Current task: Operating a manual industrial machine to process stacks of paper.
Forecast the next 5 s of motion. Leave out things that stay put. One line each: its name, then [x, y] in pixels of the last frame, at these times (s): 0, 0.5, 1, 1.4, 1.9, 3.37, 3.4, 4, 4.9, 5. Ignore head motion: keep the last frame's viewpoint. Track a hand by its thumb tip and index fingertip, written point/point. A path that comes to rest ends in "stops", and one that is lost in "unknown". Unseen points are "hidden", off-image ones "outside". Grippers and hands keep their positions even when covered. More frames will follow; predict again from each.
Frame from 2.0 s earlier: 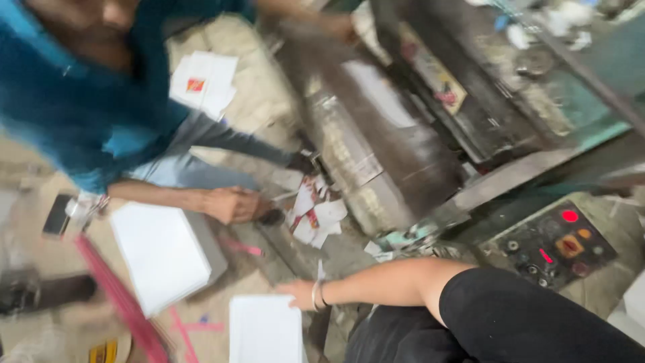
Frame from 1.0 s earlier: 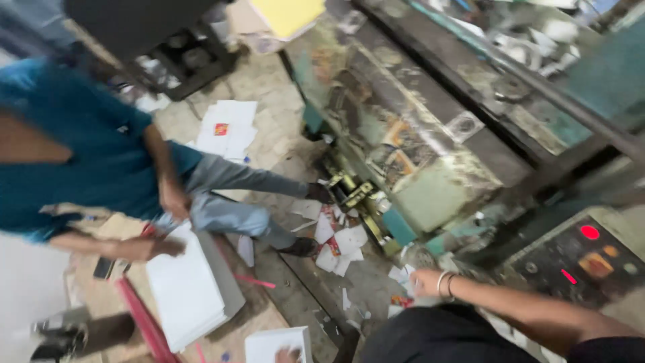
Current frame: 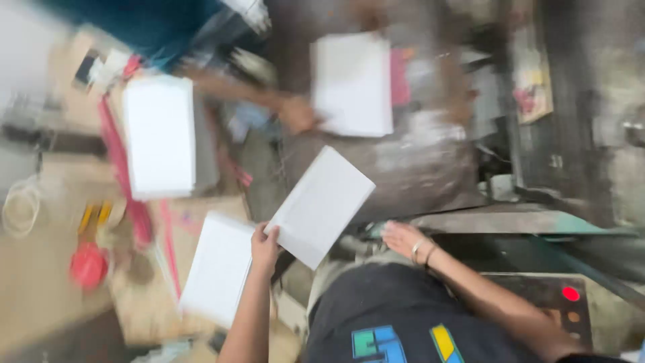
white paper sheet: [321, 207] [231, 263] [244, 262] [222, 255] [222, 255] hidden hidden hidden hidden hidden
white paper sheet: [353, 85] hidden hidden hidden [471, 65] [203, 281] [207, 280] stops
white paper sheet: [160, 135] [160, 135] [160, 135] [160, 135] [160, 135] hidden hidden hidden [321, 185] [293, 220]
left hand: [273, 226]/[273, 223] [175, 313]/[166, 308] [191, 305]/[186, 299] [239, 252]/[235, 246] [480, 109]/[446, 90] [183, 301]/[164, 302] [186, 301]/[170, 300] [262, 240]/[264, 238] [285, 203]/[280, 194] [253, 243]/[249, 234]
right hand: [390, 230]/[385, 229] [250, 247]/[241, 232] [266, 247]/[262, 237] [367, 248]/[372, 242] [416, 263]/[424, 264] [250, 248]/[235, 239] [252, 247]/[241, 239] [367, 238]/[366, 237] [396, 241]/[394, 246] [367, 244]/[363, 243]

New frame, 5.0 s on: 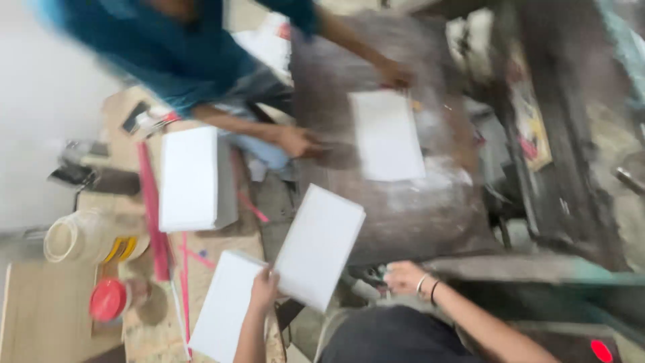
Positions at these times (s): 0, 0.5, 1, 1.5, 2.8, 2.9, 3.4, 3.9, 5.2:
white paper sheet: [319, 246] [217, 311] [224, 315] [238, 303] hidden hidden hidden hidden hidden
white paper sheet: [387, 135] hidden hidden hidden [241, 307] stops
white paper sheet: [188, 178] [188, 178] [188, 178] [188, 178] hidden hidden hidden hidden [307, 319]
left hand: [278, 268]/[275, 259] [195, 338]/[188, 334] [208, 335]/[201, 330] [313, 252]/[299, 237] [204, 349]/[200, 340] [203, 348]/[200, 339] unknown
right hand: [391, 274]/[388, 273] [273, 272]/[272, 258] [281, 286]/[272, 268] [405, 283]/[414, 289] [344, 307]/[351, 310] [336, 309]/[341, 313] [393, 311]/[393, 316] [434, 291]/[431, 289] [352, 293]/[347, 299]

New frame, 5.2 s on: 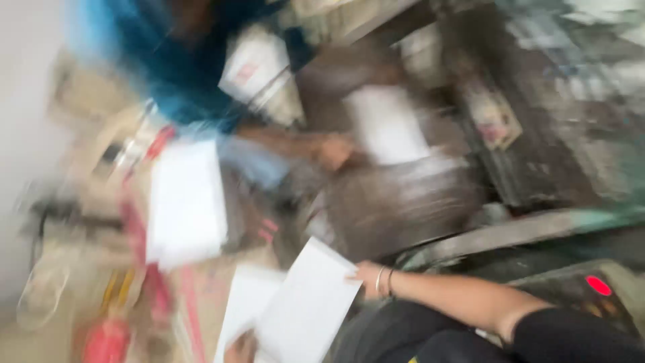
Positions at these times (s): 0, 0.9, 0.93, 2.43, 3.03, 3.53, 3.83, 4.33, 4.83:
white paper sheet: [307, 302] [234, 316] [235, 316] hidden hidden hidden hidden hidden hidden
white paper sheet: [187, 200] [187, 200] [187, 200] [187, 200] hidden hidden hidden [425, 110] [325, 257]
right hand: [350, 270]/[345, 276] [313, 262]/[313, 256] [323, 261]/[324, 258] [410, 266]/[408, 263] [399, 294]/[404, 289] [426, 278]/[430, 274] [455, 268]/[450, 265] [478, 284]/[470, 287] [382, 240]/[376, 244]

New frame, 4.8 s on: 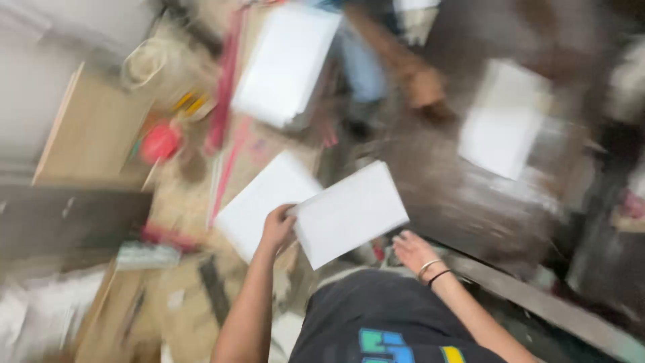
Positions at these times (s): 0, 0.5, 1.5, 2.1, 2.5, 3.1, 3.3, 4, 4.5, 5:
white paper sheet: [350, 214] [278, 205] [272, 194] [272, 194] [272, 194] hidden hidden hidden hidden hidden
white paper sheet: [504, 119] hidden hidden [537, 142] [348, 217] [255, 203] [262, 209] [259, 202] stops
white paper sheet: [286, 63] [286, 63] [286, 63] [286, 63] [286, 63] hidden hidden hidden [544, 139] [359, 202]
left hand: [295, 217]/[297, 204] [228, 219]/[215, 207] [417, 209]/[418, 188] [493, 168]/[486, 154] [302, 207]/[295, 196] [240, 247]/[211, 238] [248, 260]/[234, 245] [338, 217]/[326, 194] [522, 171]/[501, 150] [309, 207]/[308, 198]
right hand: [409, 234]/[402, 233] [308, 195]/[302, 183] [446, 289]/[444, 288] [461, 335]/[462, 330] [406, 224]/[397, 226] [308, 200]/[313, 183] [306, 211]/[299, 193] [404, 261]/[412, 264] [450, 311]/[450, 314] [412, 264]/[413, 260]

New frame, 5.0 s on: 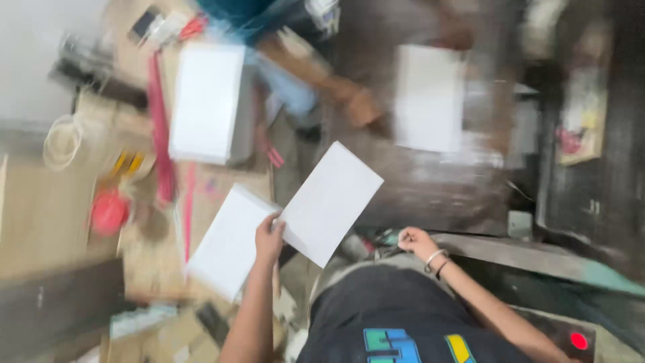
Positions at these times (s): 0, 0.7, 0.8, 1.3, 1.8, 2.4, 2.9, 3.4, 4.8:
white paper sheet: [331, 204] [232, 242] [234, 243] [239, 235] [239, 235] [239, 235] hidden hidden hidden
white paper sheet: [430, 98] [430, 98] [430, 98] [430, 98] [430, 98] [349, 184] [234, 247] [235, 247] [246, 246]
white paper sheet: [207, 101] [207, 101] [207, 101] [207, 101] [207, 101] [207, 101] hidden hidden [363, 191]
left hand: [283, 225]/[280, 215] [193, 271]/[179, 262] [198, 269]/[183, 259] [204, 266]/[182, 258] [507, 165]/[492, 133] [307, 203]/[303, 193] [190, 280]/[186, 275] [201, 273]/[194, 260] [324, 204]/[317, 193]
right hand: [400, 245]/[399, 241] [275, 225]/[256, 210] [276, 223]/[261, 214] [344, 252]/[350, 230] [436, 276]/[440, 278] [419, 245]/[412, 244] [277, 225]/[269, 204] [294, 229]/[293, 216] [431, 263]/[426, 265]

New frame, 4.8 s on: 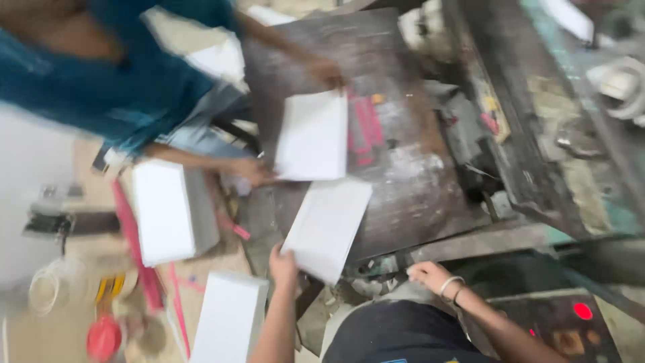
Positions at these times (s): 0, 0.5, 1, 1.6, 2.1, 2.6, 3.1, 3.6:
white paper sheet: [328, 228] [233, 328] [236, 308] [236, 308] [236, 308] [236, 308] hidden hidden
white paper sheet: [313, 136] [313, 136] hidden hidden [412, 105] [317, 243] [240, 306] [248, 310]
left hand: [292, 252]/[284, 244] outside [191, 359]/outside [339, 214]/[335, 202] [428, 136]/[397, 130] [280, 276]/[276, 269] outside [207, 359]/[200, 352]
right hand: [412, 274]/[409, 278] outside outside [419, 306]/[420, 307] [468, 290]/[470, 292] [384, 260]/[383, 262] [258, 289]/[253, 273] [267, 289]/[257, 279]

